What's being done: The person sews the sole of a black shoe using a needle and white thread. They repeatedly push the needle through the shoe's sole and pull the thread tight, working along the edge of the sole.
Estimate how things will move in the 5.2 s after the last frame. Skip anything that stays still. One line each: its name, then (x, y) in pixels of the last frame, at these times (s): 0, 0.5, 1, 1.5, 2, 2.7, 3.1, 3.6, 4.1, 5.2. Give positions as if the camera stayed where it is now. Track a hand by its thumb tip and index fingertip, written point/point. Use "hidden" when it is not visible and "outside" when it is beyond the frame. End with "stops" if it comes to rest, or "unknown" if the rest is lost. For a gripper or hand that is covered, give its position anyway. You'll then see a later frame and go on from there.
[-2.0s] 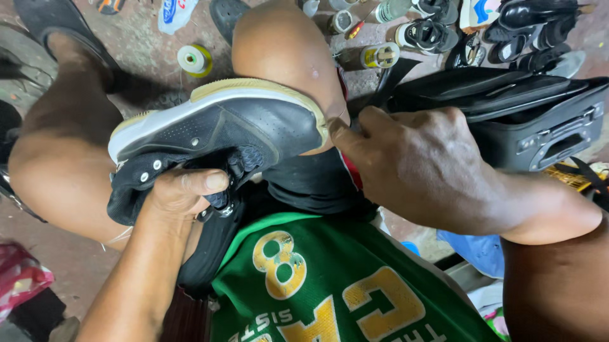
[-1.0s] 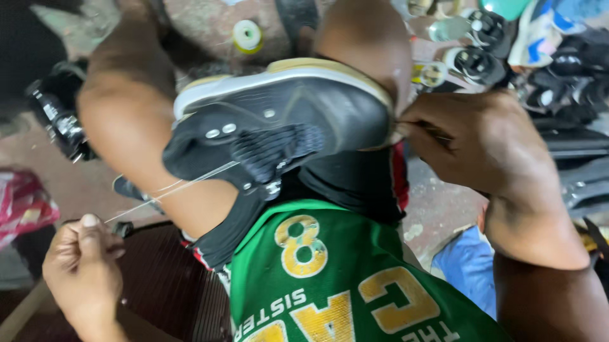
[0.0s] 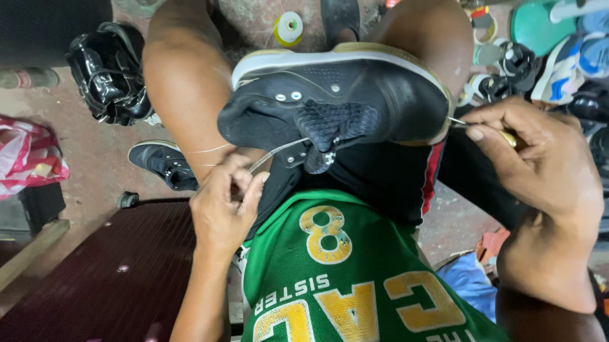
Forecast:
black sneaker with white and tan sole: (335, 103) (335, 103) (329, 110) (314, 116) (313, 112) (316, 110) (313, 109) (316, 110) (413, 101) (388, 100)
sewing awl with yellowish handle: (497, 134) (504, 137) (502, 133) hidden hidden (450, 128) (472, 128) (502, 128) (530, 140) (599, 179)
white thread: (266, 157) (298, 162) (242, 172) hidden hidden hidden hidden (531, 124) (548, 126) outside
left hand: (262, 174)/(243, 160) (237, 156)/(253, 157) (310, 131)/(312, 126) (312, 139)/(314, 140) (329, 123)/(331, 123) (301, 137)/(305, 133) (301, 140)/(306, 135) (301, 138)/(307, 130) (387, 166)/(391, 131) (470, 153)/(509, 97)
right hand: (475, 134)/(473, 120) (476, 132)/(475, 121) (501, 138)/(526, 135) (465, 146)/(470, 134) (450, 147)/(462, 141) (470, 135)/(474, 128) (464, 139)/(468, 129) (472, 144)/(533, 131) (506, 143)/(568, 156) (537, 164)/(545, 162)

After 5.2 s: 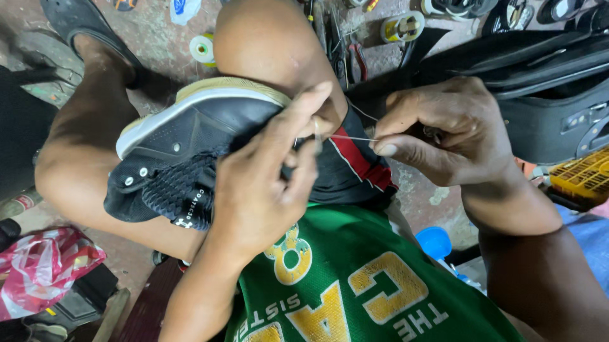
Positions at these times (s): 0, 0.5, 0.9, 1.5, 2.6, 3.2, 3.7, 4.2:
black sneaker with white and tan sole: (195, 147) (190, 149) (182, 149) (146, 162) (197, 145) (197, 149) (204, 152) (201, 154)
sewing awl with yellowish handle: (428, 135) (404, 129) (383, 125) (358, 119) (317, 114) (318, 125) (339, 126) (365, 128)
white thread: (347, 138) (343, 96) (319, 142) (319, 127) (136, 225) (112, 239) (312, 131) (311, 135)
left hand: (313, 152)/(305, 92) (335, 157)/(285, 73) (331, 158)/(278, 70) (245, 190)/(222, 162) (36, 276)/(54, 284) (194, 194)/(187, 180) (182, 179)/(171, 163) (189, 178)/(187, 159)
right hand: (367, 142)/(377, 136) (395, 49)/(403, 40) unknown

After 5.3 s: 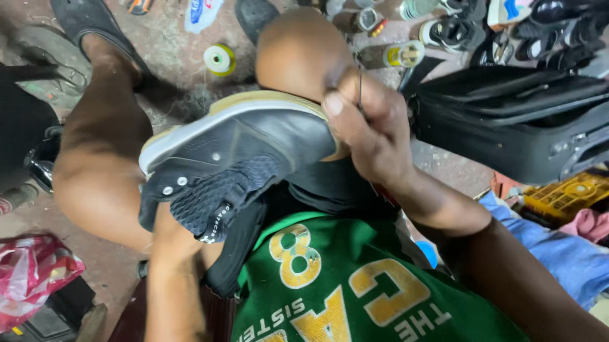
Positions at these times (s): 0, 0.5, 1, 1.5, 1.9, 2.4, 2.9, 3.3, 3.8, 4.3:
black sneaker with white and tan sole: (238, 157) (255, 154) (259, 151) (255, 151) (257, 148) (251, 150) (248, 153) (242, 153) (247, 148) (235, 163)
sewing awl with yellowish handle: (360, 95) (433, 104) (384, 151) (382, 149) hidden hidden hidden (363, 130) (393, 115) (396, 119)
white thread: (333, 93) (362, 119) (363, 111) (363, 111) (363, 111) (363, 111) (363, 111) (162, 242) (181, 238) (154, 251)
left hand: (211, 203)/(215, 178) (243, 202)/(233, 145) (249, 198)/(236, 144) (248, 201)/(234, 142) (253, 183)/(256, 134) (259, 182)/(270, 139) (259, 182)/(268, 137) (211, 188)/(225, 178) (103, 281)/(115, 288) (210, 214)/(205, 212)
right hand: (335, 101)/(346, 128) (453, 78)/(414, 90) (383, 153)/(366, 136) (382, 150)/(365, 131) (401, 165)/(372, 134) (399, 148)/(381, 139) (374, 132)/(347, 117) (360, 129)/(364, 126) (366, 124)/(364, 114) (368, 127)/(367, 117)

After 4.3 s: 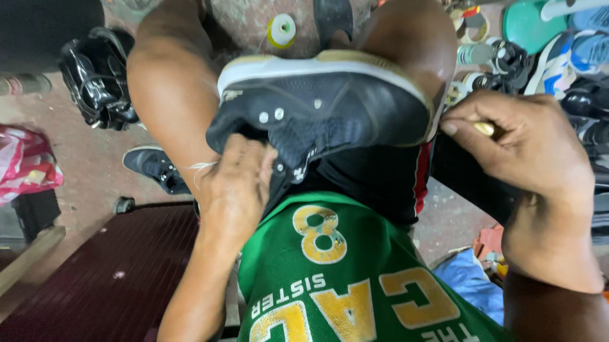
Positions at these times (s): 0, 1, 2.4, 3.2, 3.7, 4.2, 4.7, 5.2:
black sneaker with white and tan sole: (322, 112) (316, 112) (298, 116) (296, 114) (294, 116) (336, 114) (334, 107) (393, 107)
sewing awl with yellowish handle: (481, 127) (487, 128) hidden (450, 122) (473, 120) (509, 125) (513, 140) (517, 155)
white thread: (202, 169) (231, 177) hidden (426, 125) (433, 122) (441, 122) (474, 115) (509, 148)
left hand: (269, 154)/(265, 151) (179, 187)/(192, 186) (301, 140)/(308, 124) (284, 147)/(289, 133) (280, 146)/(284, 135) (269, 149)/(262, 130) (467, 124)/(471, 116) (446, 153)/(471, 98)
right hand: (449, 126)/(451, 117) (462, 132)/(468, 124) (431, 131)/(444, 124) (442, 131)/(467, 118) (452, 132)/(499, 124) (501, 128)/(554, 134) (467, 159)/(501, 144) (500, 166)/(492, 159)

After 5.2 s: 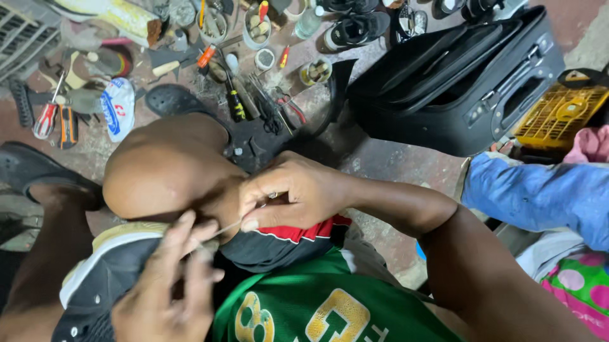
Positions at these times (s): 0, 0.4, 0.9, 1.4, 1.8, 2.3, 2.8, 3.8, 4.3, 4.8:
black sneaker with white and tan sole: (114, 280) (120, 278) (103, 288) (98, 295) (126, 274) (138, 263) (137, 254) (165, 250) (162, 251) (126, 274)
sewing awl with yellowish handle: (271, 197) (263, 198) (252, 199) (243, 200) (244, 196) (242, 200) (242, 184) (246, 215) (202, 226) (148, 240)
white thread: (226, 229) (222, 223) (259, 196) (224, 226) (227, 207) (246, 200) outside outside outside outside
left hand: (205, 255)/(168, 217) (247, 232)/(164, 196) (232, 239)/(129, 194) (222, 244)/(131, 205) outside outside outside (122, 292)/(116, 270) (171, 285)/(160, 266) (159, 286)/(153, 267)
right hand: (255, 227)/(251, 222) (252, 199)/(255, 191) (344, 12)/outside (251, 189)/(226, 182) (247, 230)/(215, 181) (219, 236)/(200, 198) (221, 218)/(204, 176) (231, 248)/(225, 202) (204, 241)/(224, 243) (119, 238)/(148, 238)

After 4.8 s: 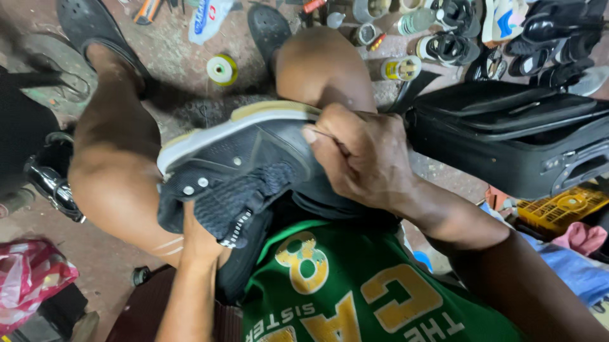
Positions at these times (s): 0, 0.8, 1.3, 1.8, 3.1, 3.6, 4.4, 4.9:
black sneaker with white and tan sole: (243, 166) (246, 164) (243, 168) (242, 170) (254, 169) (269, 172) (263, 175) (263, 175)
sewing awl with yellowish handle: (333, 140) (417, 113) (388, 178) (386, 177) hidden (427, 160) (418, 148) (421, 142)
white thread: (169, 247) (351, 113) (370, 135) (370, 135) (370, 135) (190, 249) (194, 255) (193, 246)
left hand: (243, 192)/(241, 174) (238, 211)/(233, 161) (263, 209)/(251, 161) (263, 211)/(249, 165) (267, 195)/(269, 157) (119, 276)/(132, 287) (160, 283)/(159, 281) (178, 253)/(159, 260)
right hand: (309, 127)/(329, 139) (426, 81)/(396, 99) (386, 173)/(372, 158) (385, 171)/(369, 158) (381, 158)/(374, 150) (390, 159)/(391, 148) (392, 155)/(387, 142) (398, 148)/(389, 138)

